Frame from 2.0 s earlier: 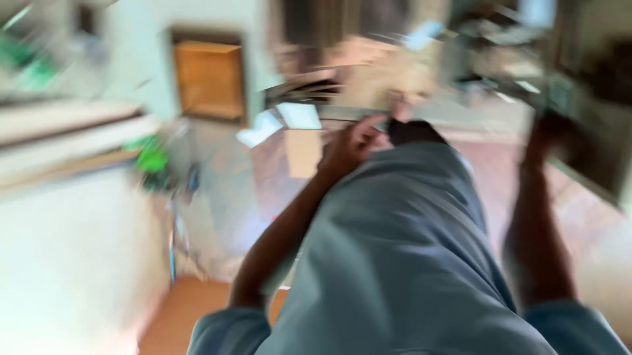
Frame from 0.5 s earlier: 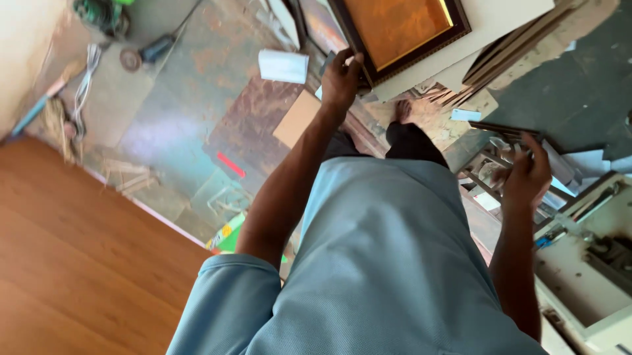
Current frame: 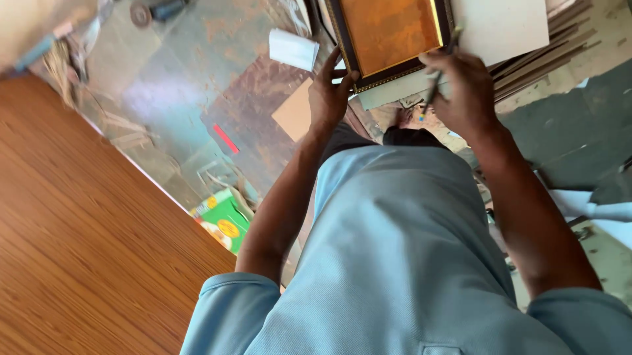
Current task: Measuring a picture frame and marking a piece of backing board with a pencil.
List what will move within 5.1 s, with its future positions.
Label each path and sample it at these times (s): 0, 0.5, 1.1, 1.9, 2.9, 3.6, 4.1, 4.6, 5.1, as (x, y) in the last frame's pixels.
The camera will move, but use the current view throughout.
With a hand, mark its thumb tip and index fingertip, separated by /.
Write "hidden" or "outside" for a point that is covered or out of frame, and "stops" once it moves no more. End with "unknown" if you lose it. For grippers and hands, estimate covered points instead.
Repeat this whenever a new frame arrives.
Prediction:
dark picture frame with gold trim and orange centre: (391, 25) (396, 39) (395, 29) (395, 32) (405, 28) (403, 29) (408, 21) (326, 59) (253, 63)
dark pencil with blue end: (441, 71) (433, 83) (431, 81) (429, 83) (504, 85) (558, 49) (567, 61) (624, 111) (511, 132)
off-white rectangular board: (489, 30) (489, 30) (489, 30) (489, 30) (489, 30) (489, 30) outside (491, 28) outside
left hand: (355, 73)/(336, 45) (370, 93)/(346, 63) (371, 95)/(378, 67) (369, 103)/(376, 73) (414, 98)/(397, 44) (423, 94)/(415, 33) (408, 64)/(389, 27) (293, 88)/(293, 84) (236, 110)/(241, 112)
right hand: (427, 82)/(429, 63) (434, 83)/(421, 80) (425, 82)/(418, 79) (424, 85)/(413, 80) (466, 95)/(490, 76) (593, 38)/(547, 31) (547, 36)/(562, 33) (594, 82)/(614, 84) (494, 105)/(505, 107)

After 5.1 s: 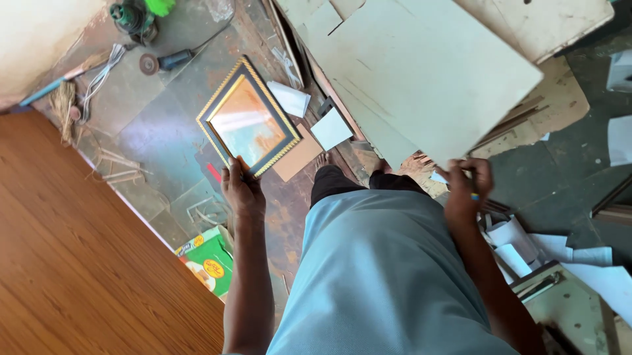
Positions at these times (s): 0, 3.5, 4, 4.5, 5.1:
dark picture frame with gold trim and orange centre: (248, 120) outside outside outside outside
dark pencil with blue end: (473, 185) hidden hidden hidden outside
left hand: (230, 160)/(234, 161) outside outside outside outside

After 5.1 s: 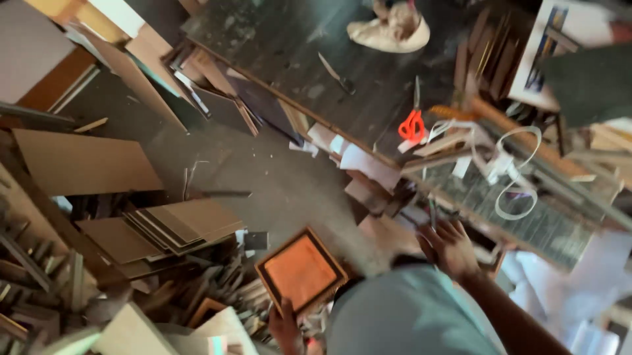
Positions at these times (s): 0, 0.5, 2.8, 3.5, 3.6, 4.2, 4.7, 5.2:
dark picture frame with gold trim and orange centre: (301, 272) (268, 155) (283, 62) stops
dark pencil with blue end: (433, 217) (362, 160) hidden outside outside outside outside (230, 0)
tan backing board with pencil scribbles: hidden hidden hidden hidden hidden (213, 54) (213, 57) (177, 28)
bunch of brown board offcuts: hidden hidden (150, 3) (172, 24) (182, 29) (213, 39) (215, 46) (190, 27)
left hand: (285, 297)/(287, 300) (245, 173)/(249, 175) (159, 62)/(160, 62) (178, 52)/(176, 54) (185, 55)/(180, 57) (209, 66)/(206, 68) (209, 69)/(210, 69) (163, 41)/(164, 37)
right hand: (420, 237)/(420, 228) (350, 164)/(352, 159) unknown

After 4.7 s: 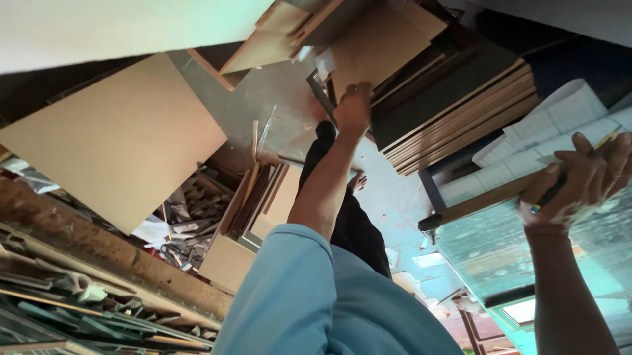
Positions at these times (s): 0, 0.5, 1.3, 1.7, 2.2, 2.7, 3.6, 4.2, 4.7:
dark picture frame with gold trim and orange centre: (523, 312) (523, 312) (523, 312) (523, 312) (523, 312) (523, 312) outside outside outside
dark pencil with blue end: (565, 177) (555, 184) hidden hidden hidden (501, 336) outside outside outside
tan backing board with pencil scribbles: (380, 47) (351, 36) outside (576, 307) (502, 214) (496, 195) (533, 218) (566, 269) (550, 248)
bunch of brown board offcuts: (407, 64) (393, 62) hidden hidden hidden hidden hidden hidden hidden
left hand: (369, 93)/(369, 87) (317, 84)/(319, 68) outside (392, 354)/(389, 310) (387, 226)/(384, 207) (385, 196)/(386, 175) (443, 227)/(460, 205) (438, 220)/(451, 209) (424, 191)/(420, 183)
right hand: (553, 163)/(557, 160) (558, 166)/(558, 160) outside (554, 337)/(554, 330) (523, 310)/(530, 302) (502, 319)/(516, 328) outside outside outside

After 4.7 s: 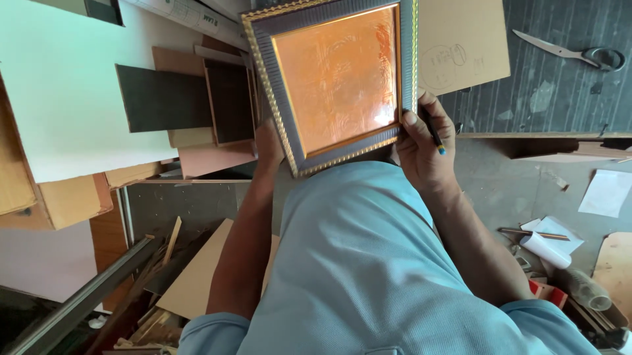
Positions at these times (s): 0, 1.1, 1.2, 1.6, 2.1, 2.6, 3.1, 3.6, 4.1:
dark picture frame with gold trim and orange centre: (338, 83) (329, 78) (325, 77) (321, 78) (319, 80) stops
dark pencil with blue end: (432, 129) (380, 104) (375, 105) (370, 107) (377, 107) (369, 118) (372, 116) (369, 114) (364, 116)
tan backing board with pencil scribbles: (449, 44) (400, 58) stops
left hand: (278, 120)/(281, 120) (312, 135)/(298, 105) (308, 133)/(298, 107) (306, 129)/(300, 113) (299, 131)/(296, 115) (295, 134)/(295, 119) (299, 137)/(274, 105) (300, 131)/(304, 114) (297, 130)/(301, 114)
right hand: (408, 112)/(407, 93) (365, 118)/(359, 100) (363, 118)/(356, 101) (358, 117)/(351, 102) (365, 118)/(356, 100) (361, 113)/(354, 109) (368, 112)/(359, 109) (361, 109)/(357, 105) (358, 109)/(351, 104)

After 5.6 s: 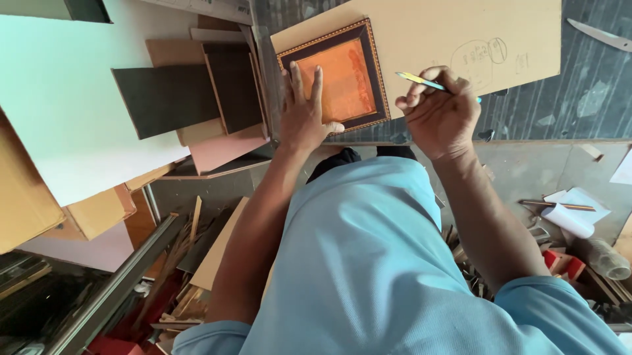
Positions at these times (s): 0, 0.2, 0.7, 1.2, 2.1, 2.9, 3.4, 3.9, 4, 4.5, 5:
dark pencil with blue end: (437, 86) (437, 85) (415, 59) (392, 57) (413, 140) (408, 136) (392, 59) (406, 14) (381, 12) (301, 37) (376, 7)
right hand: (461, 75)/(432, 78) (463, 73)/(431, 77) (411, 49)/(408, 41) (385, 47)/(386, 37) (406, 133)/(406, 125) (402, 127)/(402, 119) (387, 52)/(383, 51) (390, 11)/(390, 2) (364, 9)/(364, 2) (290, 47)/(288, 43) (365, 19)/(363, 11)

